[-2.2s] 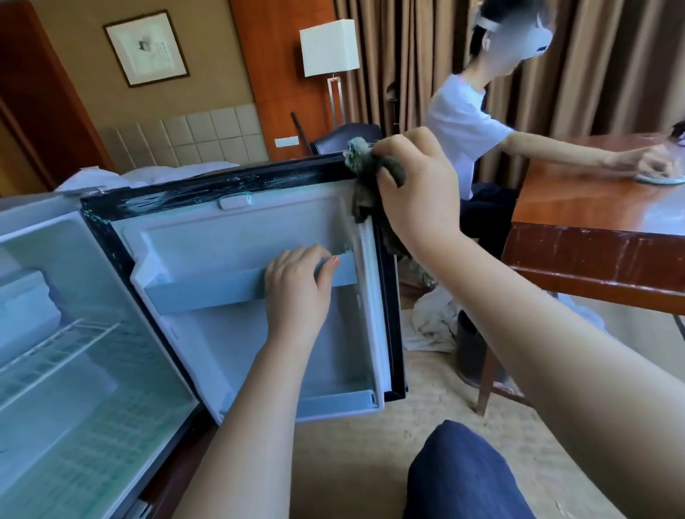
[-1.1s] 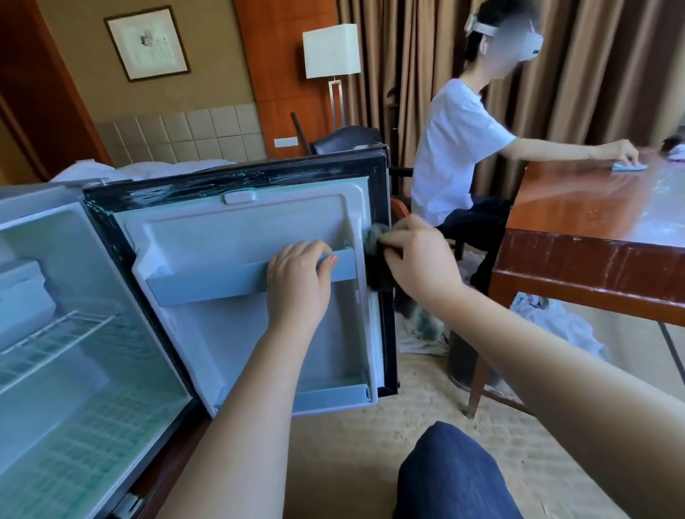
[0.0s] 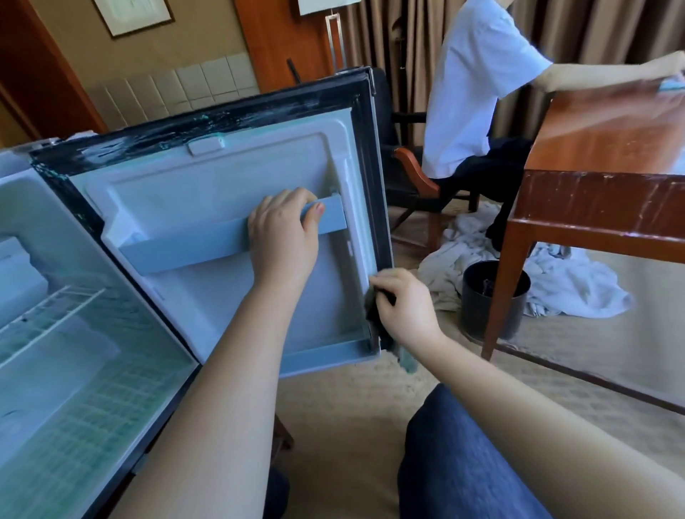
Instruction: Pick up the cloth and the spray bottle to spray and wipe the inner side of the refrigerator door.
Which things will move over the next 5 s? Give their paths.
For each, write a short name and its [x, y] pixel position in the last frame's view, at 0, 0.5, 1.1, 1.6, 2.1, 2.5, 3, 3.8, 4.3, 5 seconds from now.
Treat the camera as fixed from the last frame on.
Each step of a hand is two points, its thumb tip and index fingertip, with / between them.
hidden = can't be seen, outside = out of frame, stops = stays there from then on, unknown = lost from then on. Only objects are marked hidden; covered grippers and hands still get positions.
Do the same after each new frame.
dark grey-green cloth: [378, 316] [357, 219] [355, 245] [374, 353] [375, 342] [338, 169] [332, 115] [269, 130] [357, 124] [265, 142]
mini fridge door with blue shelves: [242, 244] [242, 238] [247, 238] [265, 230] [264, 226] [249, 229] [246, 234] [241, 231] [240, 231] [246, 235]
left hand: [313, 203]/[308, 211] [313, 204]/[308, 212] [313, 197]/[307, 205] [314, 188]/[304, 192] [316, 189]/[306, 193] [318, 195]/[314, 202] [248, 198]/[241, 228] [254, 195]/[254, 218] [248, 201]/[252, 218] [248, 211]/[254, 219]
right hand: [389, 292]/[371, 287] [366, 216]/[361, 203] [365, 238]/[362, 207] [380, 337]/[380, 310] [384, 334]/[382, 312] [351, 177]/[348, 143] [342, 117]/[336, 101] [284, 134]/[272, 126] [370, 109]/[354, 104] [271, 130]/[262, 121]

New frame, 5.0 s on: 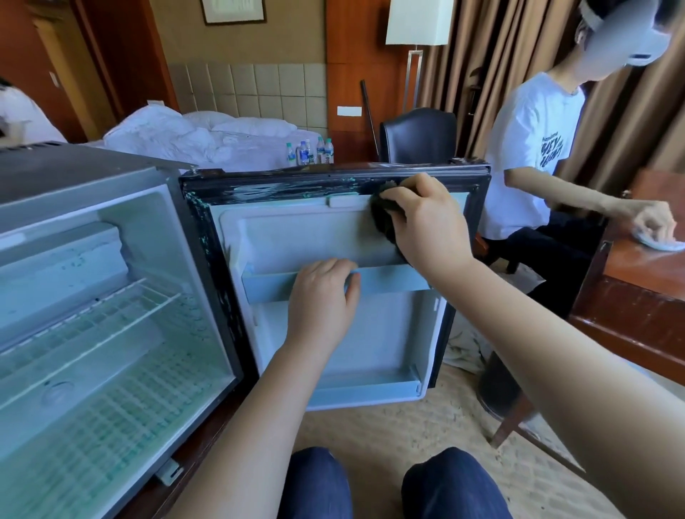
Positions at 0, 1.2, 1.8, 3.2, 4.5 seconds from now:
dark grey-green cloth: [384, 214] [303, 236] [317, 228] [330, 236] [278, 225]
mini fridge door with blue shelves: [340, 294] [348, 292] stops
left hand: [352, 274]/[349, 278] [289, 200]/[283, 196] [307, 211]/[303, 205] [324, 202]/[321, 202] [254, 194]/[251, 200]
right hand: [395, 205]/[387, 194] [375, 257]/[379, 261] [378, 262]/[383, 269] [379, 263]/[381, 270] [380, 268]/[380, 273]

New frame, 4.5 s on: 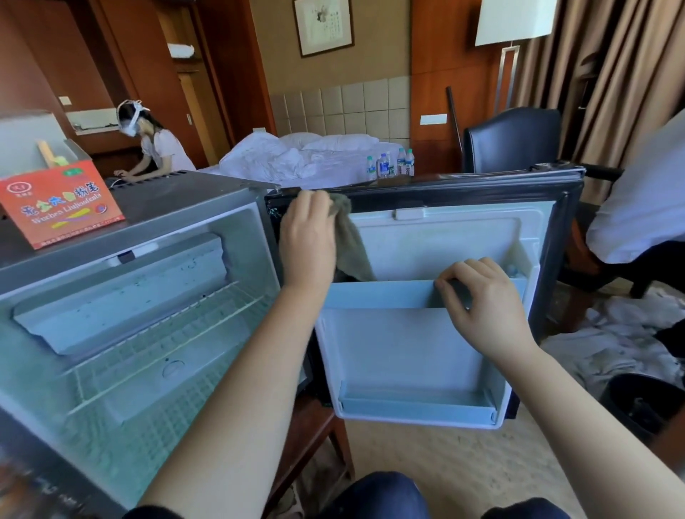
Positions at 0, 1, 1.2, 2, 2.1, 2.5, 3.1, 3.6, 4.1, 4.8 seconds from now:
dark grey-green cloth: [346, 238] [305, 244] [326, 233] [266, 289] [265, 288] [365, 374] [446, 341] [449, 215] [477, 202] [412, 265]
mini fridge door with blue shelves: [415, 305] [414, 299] [414, 299] [416, 300] [411, 306] [411, 306] [411, 306] [406, 306] [401, 299] [395, 301]
left hand: [325, 209]/[322, 215] [277, 217]/[273, 217] [315, 202]/[307, 203] [256, 237]/[258, 234] [265, 227]/[266, 228] [343, 296]/[337, 305] [368, 301]/[365, 269] [351, 282]/[362, 271] [353, 284]/[365, 268] [389, 256]/[375, 237]
right hand: [447, 283]/[447, 288] [447, 269]/[451, 278] [446, 269]/[449, 277] [447, 268]/[448, 276] [443, 272]/[436, 265] [388, 335]/[387, 339] [496, 294]/[462, 295] [490, 209]/[482, 200] [511, 163]/[500, 157] [430, 252]/[416, 244]

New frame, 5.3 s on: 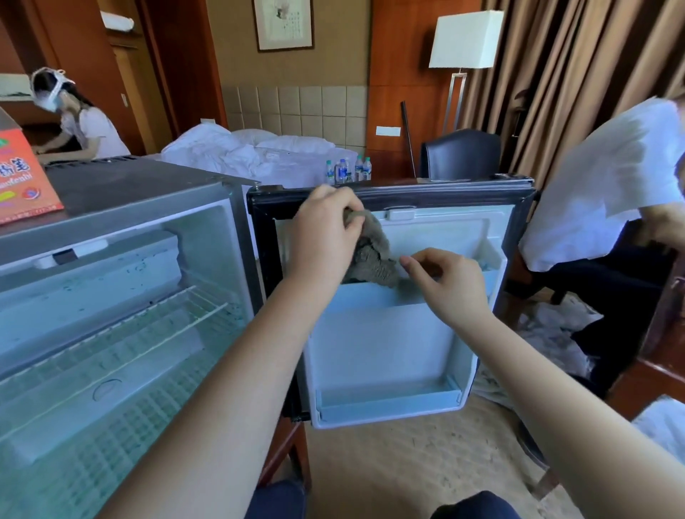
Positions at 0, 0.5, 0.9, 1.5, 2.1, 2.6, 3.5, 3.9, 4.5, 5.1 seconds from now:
dark grey-green cloth: [369, 251] [392, 252] [393, 258] [388, 256] [380, 256] [370, 267] [310, 255] [391, 264] [312, 256] [299, 277]
left hand: [356, 217]/[358, 214] [375, 234]/[377, 239] [371, 233]/[372, 237] [376, 220]/[381, 218] [366, 216]/[375, 222] [368, 224]/[372, 223] [273, 215]/[264, 224] [382, 251]/[380, 240] [274, 237]/[273, 239] [297, 231]/[291, 223]
right hand: [405, 258]/[408, 272] [404, 261]/[412, 281] [411, 265]/[415, 285] [403, 266]/[408, 283] [402, 267]/[411, 284] [400, 269]/[411, 293] [402, 268]/[411, 287] [406, 277]/[411, 292] [406, 278]/[409, 291] [397, 273]/[407, 292]

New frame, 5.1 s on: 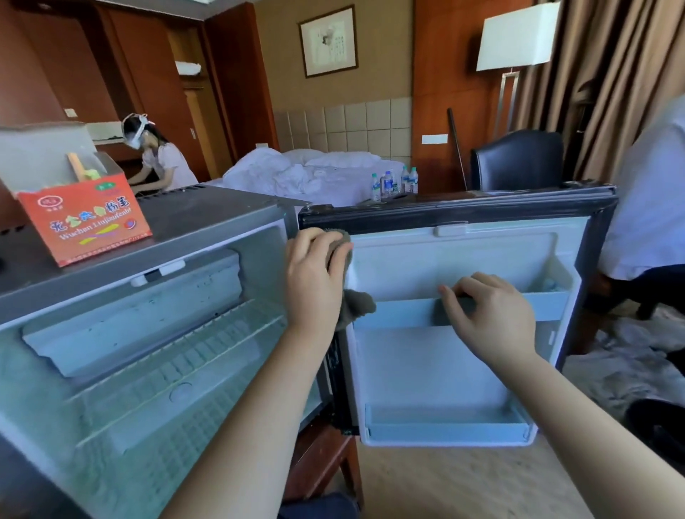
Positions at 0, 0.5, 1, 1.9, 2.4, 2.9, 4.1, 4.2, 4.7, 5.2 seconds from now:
dark grey-green cloth: [349, 291] [373, 268] [316, 276] [329, 233] [314, 307] [323, 292] [338, 283] [365, 254] [329, 302] [329, 307]
left hand: [346, 247]/[340, 240] [366, 279]/[372, 271] [296, 235]/[298, 225] [319, 235]/[328, 225] [304, 276]/[315, 262] [308, 262]/[319, 251] [331, 263]/[336, 256] [358, 262]/[363, 252] [307, 249]/[308, 242] [322, 286]/[325, 278]

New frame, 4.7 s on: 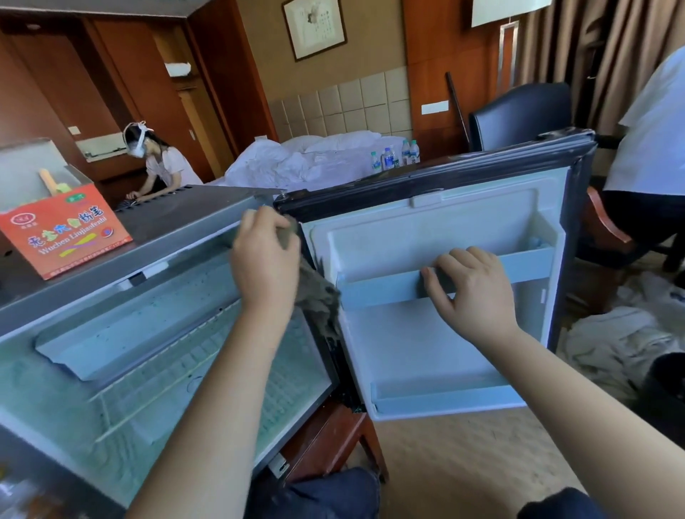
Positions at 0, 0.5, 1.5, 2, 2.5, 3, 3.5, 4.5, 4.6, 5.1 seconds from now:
dark grey-green cloth: [311, 287] [316, 291] [294, 249] [324, 294] [318, 314] [344, 365] [337, 352] [357, 392] [358, 393] [342, 367]
mini fridge door with blue shelves: [439, 295] [441, 294] [438, 287] [430, 285] [436, 277] [439, 279] [441, 280] [441, 274] stops
left hand: [284, 237]/[283, 230] [307, 271]/[309, 263] [279, 217]/[287, 208] [305, 272]/[312, 265] [302, 281]/[311, 271] [329, 353]/[339, 351] [318, 315]/[321, 312] [340, 379]/[343, 377] [342, 381]/[346, 378] [324, 331]/[326, 329]
right hand: [434, 264]/[447, 280] [432, 261]/[446, 276] [429, 255]/[445, 267] [366, 289]/[379, 273] [413, 383]/[413, 354] [412, 405]/[417, 374] [410, 411]/[415, 378] [409, 408]/[418, 383] stops

